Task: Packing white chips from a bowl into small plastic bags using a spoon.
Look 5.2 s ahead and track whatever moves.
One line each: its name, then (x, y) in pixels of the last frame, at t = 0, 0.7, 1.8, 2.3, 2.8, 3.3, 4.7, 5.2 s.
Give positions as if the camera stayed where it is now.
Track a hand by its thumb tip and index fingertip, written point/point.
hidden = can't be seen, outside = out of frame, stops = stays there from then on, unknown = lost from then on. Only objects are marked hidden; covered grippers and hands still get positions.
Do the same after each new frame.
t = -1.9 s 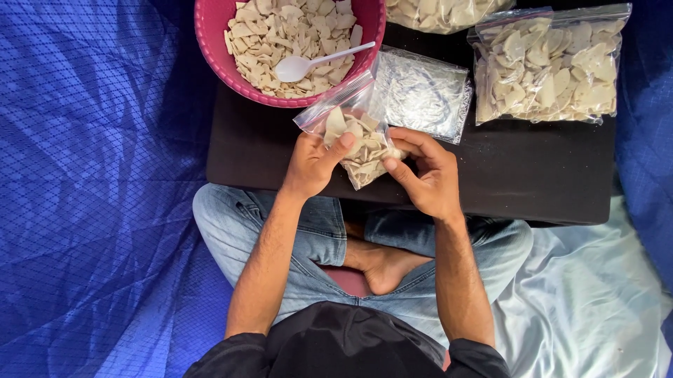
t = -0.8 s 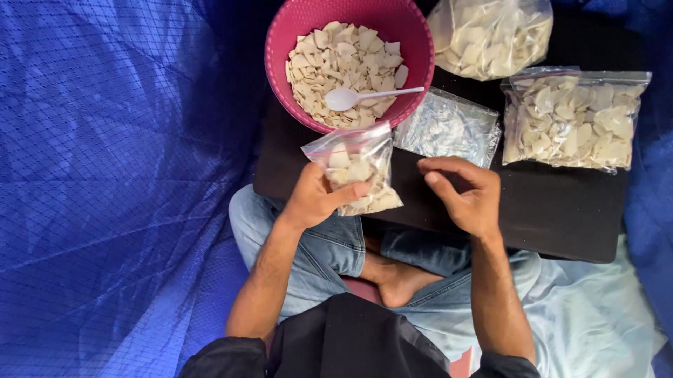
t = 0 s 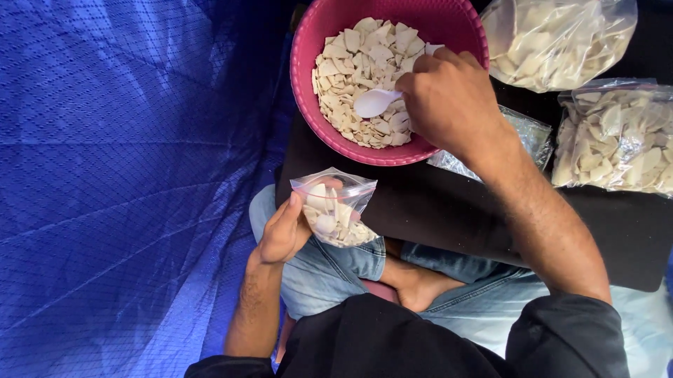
small zip bag of chips: (335, 209) (328, 217) (340, 204) (336, 204) (334, 205) (337, 198) (337, 194) (346, 191)
white plastic spoon: (392, 98) (391, 106) (398, 118) (406, 86) (380, 99) (405, 97) (415, 99) (412, 124)
left hand: (297, 193)/(337, 184) (281, 184)/(336, 187) (294, 172)/(350, 172) (286, 172)/(347, 168) (284, 175)/(341, 169) (292, 167)/(344, 165) (293, 164)/(340, 161) (302, 158)/(349, 158)
right hand: (414, 89)/(408, 87) (413, 110)/(407, 95) (424, 120)/(417, 106) (435, 85)/(431, 88) (396, 100)/(396, 92) (432, 100)/(424, 82) (441, 102)/(434, 81) (438, 129)/(434, 114)

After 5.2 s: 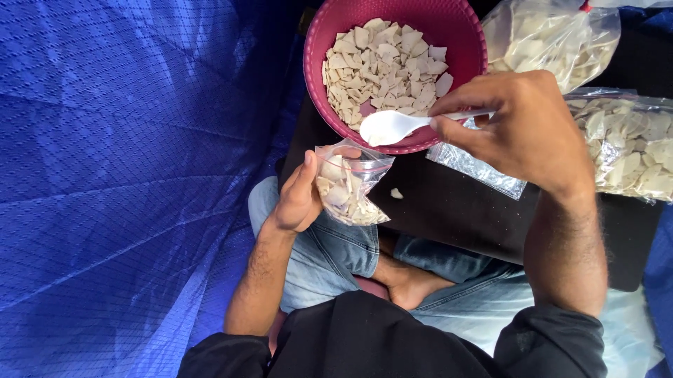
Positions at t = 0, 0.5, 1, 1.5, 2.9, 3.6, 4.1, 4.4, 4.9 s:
small zip bag of chips: (351, 185) (344, 187) (359, 219) (356, 217) (331, 185) (334, 189) (324, 190) (328, 188) (343, 187)
white plastic spoon: (419, 122) (462, 131) (455, 204) (451, 185) (408, 104) (422, 105) (387, 113) (409, 100) (424, 106)
white chip piece: (396, 193) (396, 193) (416, 195) (403, 173) hidden hidden hidden hidden hidden
left hand: (310, 151)/(355, 153) (302, 153)/(349, 153) (343, 190)/(367, 195) (334, 185)/(363, 185) (286, 169)/(338, 151) (334, 185)/(331, 154) (258, 177)/(321, 157) (266, 176)/(329, 155) (334, 190)/(344, 147)
right hand: (444, 127)/(441, 112) (483, 140)/(484, 125) (465, 208)/(476, 209) (467, 192)/(468, 189) (431, 106)/(428, 93) (447, 108)/(445, 96) (403, 112)/(405, 108) (431, 101)/(430, 83) (449, 111)/(447, 96)

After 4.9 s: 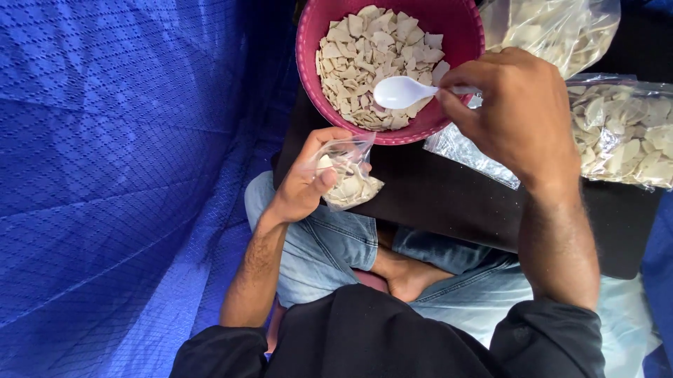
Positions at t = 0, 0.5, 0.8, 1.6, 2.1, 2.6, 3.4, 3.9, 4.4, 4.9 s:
small zip bag of chips: (345, 173) (330, 173) (333, 172) (339, 168) (329, 167) (345, 168) (321, 167) (328, 166) (340, 167) (338, 163)
white plastic spoon: (427, 91) (397, 90) (401, 92) (428, 89) (405, 90) (386, 109) (400, 98) (411, 91) (399, 99) (483, 164)
left hand: (336, 176)/(346, 133) (332, 171)/(328, 149) (313, 182)/(338, 142) (335, 168)/(334, 142) (310, 167)/(322, 137) (320, 167)/(343, 132) (313, 158)/(312, 141) (340, 178)/(329, 137) (353, 178)/(347, 138) (338, 155)/(336, 140)
right hand: (452, 96)/(450, 81) (416, 92)/(418, 83) (425, 96)/(422, 81) (449, 78)/(450, 79) (426, 93)/(424, 80) (409, 119)/(411, 105) (420, 96)/(418, 87) (433, 96)/(431, 75) (422, 106)/(420, 90) (501, 169)/(506, 163)

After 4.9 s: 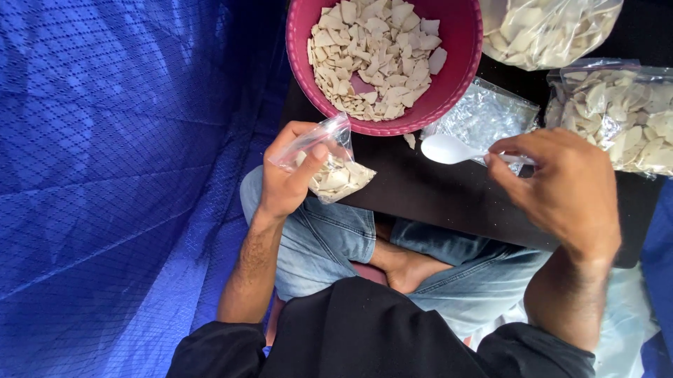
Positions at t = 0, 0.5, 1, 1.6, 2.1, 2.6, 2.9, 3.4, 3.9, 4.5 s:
small zip bag of chips: (327, 161) (329, 167) (361, 182) (372, 179) (377, 173) (377, 167) (339, 160) (322, 158) (322, 166) (345, 165)
white plastic spoon: (476, 155) (425, 137) (459, 157) (435, 153) (437, 154) (468, 128) (462, 65) (407, 71) (393, 85) (408, 84)
left hand: (326, 152)/(324, 136) (331, 147)/(330, 138) (370, 187)/(363, 156) (387, 197)/(383, 154) (391, 152)/(382, 138) (378, 203)/(367, 150) (341, 193)/(335, 149) (330, 191)/(317, 144) (328, 188)/(323, 150) (343, 186)/(343, 155)
right hand: (495, 160)/(500, 153) (435, 140)/(438, 139) (481, 167)/(486, 155) (456, 158)/(462, 154) (398, 193)/(414, 188) (452, 163)/(441, 133) (482, 80)/(481, 70) (426, 72)/(430, 73) (414, 86)/(415, 76) (435, 88)/(433, 74)

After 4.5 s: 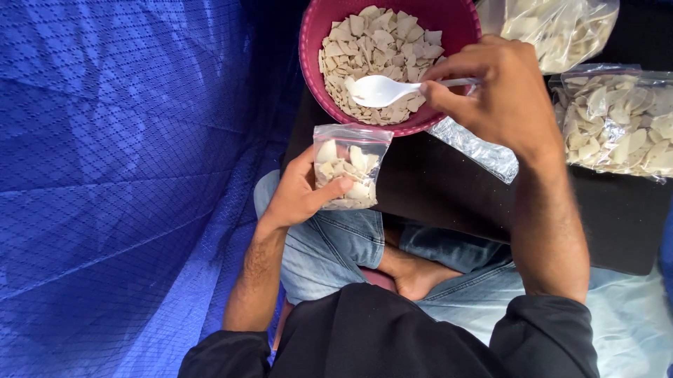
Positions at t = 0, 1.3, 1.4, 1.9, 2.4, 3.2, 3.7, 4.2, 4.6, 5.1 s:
small zip bag of chips: (348, 166) (321, 168) (322, 168) (323, 166) (311, 167) (337, 171) (310, 172) (330, 167) (345, 170) (312, 162)
white plastic spoon: (408, 88) (395, 79) (393, 80) (405, 85) (388, 83) (424, 87) (393, 94) (413, 94) (422, 99) (423, 85)
left hand: (346, 186)/(347, 157) (316, 184)/(318, 156) (316, 186)/(319, 157) (317, 184)/(320, 153) (310, 171)/(313, 155) (338, 179)/(344, 161) (313, 178)/(315, 160) (331, 172)/(333, 158) (345, 178)/(352, 155) (313, 167)/(318, 146)
right hand: (433, 93)/(431, 80) (410, 79)/(415, 73) (408, 77)/(413, 75) (427, 87)/(427, 74) (406, 86)/(406, 75) (445, 93)/(443, 75) (411, 92)/(408, 88) (433, 98)/(432, 78) (445, 109)/(445, 86) (445, 87)/(444, 73)

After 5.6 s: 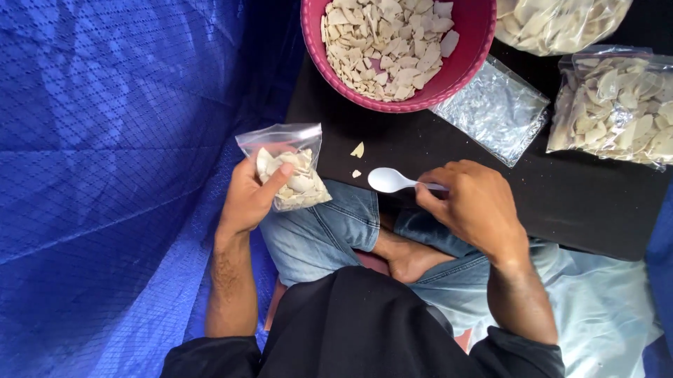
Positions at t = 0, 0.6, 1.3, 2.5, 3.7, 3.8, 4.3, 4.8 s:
small zip bag of chips: (287, 166) (300, 178) (335, 168) (290, 182) (285, 180) (285, 182) (295, 180) (316, 178)
white plastic spoon: (408, 183) (385, 160) (456, 136) (382, 129) (359, 121) (354, 124) (350, 151) (379, 148)
white chip piece: (357, 150) (357, 150) (357, 150) (357, 150) (357, 150) (357, 150) (304, 156) (338, 146)
left hand: (295, 171)/(294, 153) (304, 180)/(309, 167) (332, 174)/(342, 156) (290, 179)/(294, 166) (289, 171)/(286, 168) (289, 172)/(285, 172) (297, 172)/(295, 172) (319, 176)/(320, 166)
right hand: (414, 184)/(425, 185) (397, 167)/(397, 162) (471, 149)/(476, 134) (389, 135)/(393, 134) (369, 129)/(370, 125) (365, 131)/(366, 126) (363, 157)/(363, 150) (402, 156)/(397, 148)

